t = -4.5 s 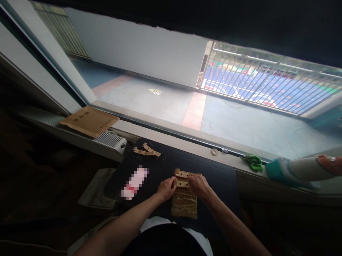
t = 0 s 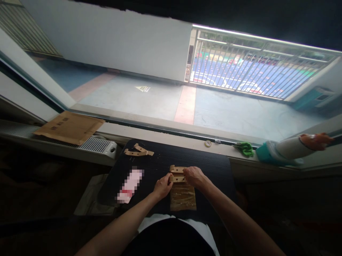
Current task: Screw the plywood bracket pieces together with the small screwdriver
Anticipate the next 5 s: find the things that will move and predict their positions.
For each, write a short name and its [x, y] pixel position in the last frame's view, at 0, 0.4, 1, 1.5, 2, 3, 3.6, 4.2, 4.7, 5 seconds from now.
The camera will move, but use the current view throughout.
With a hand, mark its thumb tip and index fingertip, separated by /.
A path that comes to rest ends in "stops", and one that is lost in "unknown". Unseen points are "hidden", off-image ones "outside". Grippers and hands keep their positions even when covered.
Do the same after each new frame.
right hand: [184, 180]/[184, 174] [185, 181]/[185, 176] [184, 182]/[185, 176] [183, 182]/[184, 176] [184, 182]/[185, 176] [185, 181]/[185, 176] [185, 181]/[185, 176] [188, 183]/[190, 180] [187, 183]/[188, 179] [186, 184]/[187, 179]

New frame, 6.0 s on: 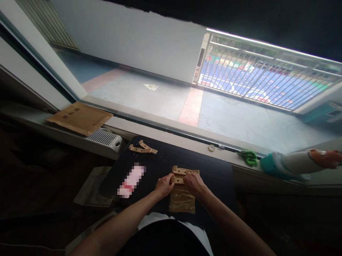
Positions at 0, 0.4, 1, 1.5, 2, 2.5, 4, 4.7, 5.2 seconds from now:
right hand: [183, 186]/[184, 180] [186, 184]/[186, 178] [187, 184]/[187, 179] [187, 185]/[188, 180] [185, 184]/[186, 180] [191, 176]/[190, 178] stops

